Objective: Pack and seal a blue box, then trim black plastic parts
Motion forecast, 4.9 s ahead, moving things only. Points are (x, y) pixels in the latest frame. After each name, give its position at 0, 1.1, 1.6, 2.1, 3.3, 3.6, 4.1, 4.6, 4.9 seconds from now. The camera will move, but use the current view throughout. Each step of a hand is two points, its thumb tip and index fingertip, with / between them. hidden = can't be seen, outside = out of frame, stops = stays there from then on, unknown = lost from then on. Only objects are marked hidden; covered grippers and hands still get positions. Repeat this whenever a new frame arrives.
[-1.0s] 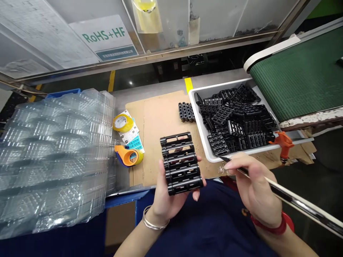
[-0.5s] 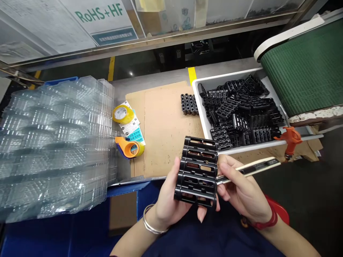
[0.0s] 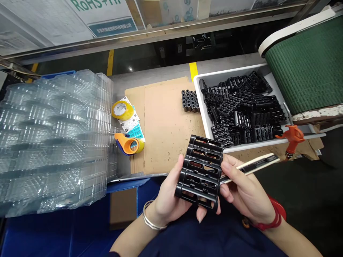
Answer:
cream-handled utility knife: (252, 166) (276, 211) (250, 225) (275, 220) (274, 220) (272, 217) (272, 218) (264, 219) (263, 218)
black slotted plastic part: (200, 172) (183, 168) (184, 172) hidden (195, 163) (194, 164) (192, 160) (194, 156) (193, 156)
left hand: (184, 153)/(228, 179) (167, 163)/(199, 156) (170, 177)/(208, 189) unknown
right hand: (220, 161)/(219, 175) (232, 184)/(228, 184) (218, 197)/(214, 200) (218, 186)/(219, 194) (218, 184)/(219, 191) (218, 183)/(218, 189) (218, 181)/(218, 187) (213, 182)/(213, 185) (214, 181)/(214, 185)

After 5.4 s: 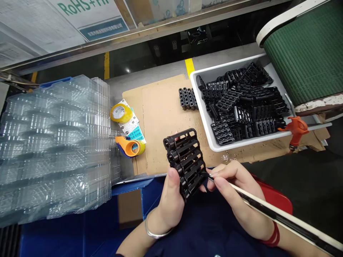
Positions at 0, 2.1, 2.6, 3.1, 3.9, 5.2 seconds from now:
cream-handled utility knife: (273, 214) (230, 148) (262, 186) (287, 214) (312, 204) (324, 192)
black slotted plastic part: (185, 163) (178, 99) stops
black slotted plastic part: hidden (221, 138) (197, 173) (210, 194) (214, 207) (185, 172)
left hand: (168, 167)/(207, 174) (191, 159)/(189, 154) (217, 205)/(208, 158) (222, 203)/(210, 182) (228, 212)/(224, 180) (171, 173)/(187, 153)
right hand: (215, 178)/(216, 185) (224, 135)/(230, 140) (229, 153)/(238, 162) (221, 178)/(240, 177) (245, 188)/(245, 187) (268, 167)/(273, 171)

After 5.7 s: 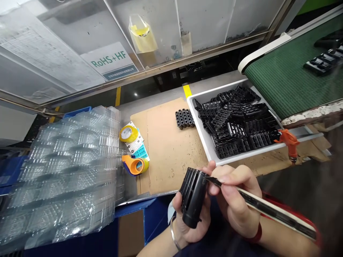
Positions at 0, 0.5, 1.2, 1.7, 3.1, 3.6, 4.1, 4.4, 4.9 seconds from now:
cream-handled utility knife: (263, 207) (266, 212) (260, 189) (274, 183) (233, 172) (234, 172) (235, 171) (237, 173) (236, 218)
black slotted plastic part: (193, 196) (194, 198) (196, 193) (185, 184) (202, 190) (202, 192) (202, 191) (193, 183) (185, 186)
left hand: (175, 194)/(198, 179) (177, 192)/(197, 184) (184, 196)/(206, 164) (163, 188)/(189, 160) (182, 170)/(220, 179) (183, 169)/(218, 176) (185, 169)/(221, 187) (175, 168)/(202, 169) (168, 183)/(207, 174)
right hand: (223, 184)/(225, 186) (223, 188)/(223, 190) (222, 184)/(229, 178) (249, 158)/(232, 166) (211, 174)/(219, 193) (212, 175)/(218, 193) (211, 175)/(220, 194) (221, 167)/(220, 180) (215, 206)/(205, 198)

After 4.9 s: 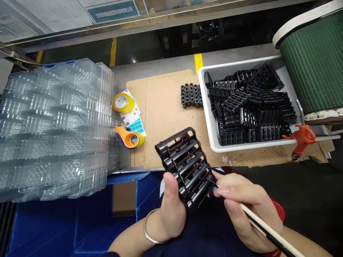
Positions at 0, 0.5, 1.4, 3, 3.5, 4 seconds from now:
cream-handled utility knife: (260, 224) (278, 214) (273, 225) hidden hidden (281, 165)
black slotted plastic part: (186, 170) (188, 169) (188, 169) (178, 97) stops
left hand: (172, 168)/(218, 161) (178, 170)/(217, 158) (172, 166)/(209, 159) (180, 157)/(177, 157) unknown
right hand: (224, 199)/(221, 194) (223, 190)/(217, 188) (223, 193)/(217, 187) unknown

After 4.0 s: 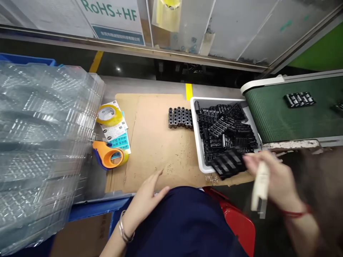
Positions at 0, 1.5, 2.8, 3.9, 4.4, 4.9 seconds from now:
cream-handled utility knife: (261, 187) (270, 207) (270, 212) (268, 203) (249, 187) hidden
black slotted plastic part: (230, 163) (197, 218) (198, 226) (197, 227) (194, 203) (190, 215)
left hand: (169, 188)/(165, 171) (195, 184)/(203, 194) (195, 187)/(204, 196) (199, 189)/(208, 209) (209, 214)/(203, 177) (206, 225)/(208, 188)
right hand: (234, 159)/(237, 166) (234, 201)/(237, 204) (232, 201)/(235, 206) (234, 213)/(237, 224) (224, 196)/(225, 199) unknown

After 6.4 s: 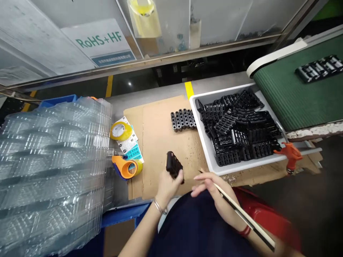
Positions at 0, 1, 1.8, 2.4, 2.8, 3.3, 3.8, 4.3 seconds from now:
cream-handled utility knife: (238, 211) (226, 139) outside (274, 247) (270, 250) (271, 248) (268, 249) outside
black slotted plastic part: (174, 166) (170, 122) stops
black slotted plastic part: hidden (228, 126) (189, 237) (197, 243) (199, 246) stops
left hand: (181, 168)/(178, 165) (162, 131)/(163, 132) (207, 239)/(202, 207) (218, 250)/(210, 221) (218, 252)/(212, 218) (216, 251)/(213, 219) (214, 251)/(212, 218) (213, 252)/(212, 221)
right hand: (206, 178)/(195, 179) (225, 129)/(223, 134) (201, 227)/(223, 219) (219, 218)/(212, 217) (221, 226)/(222, 230) (225, 225)/(225, 228) (223, 228)/(223, 232) (225, 235)/(223, 243)

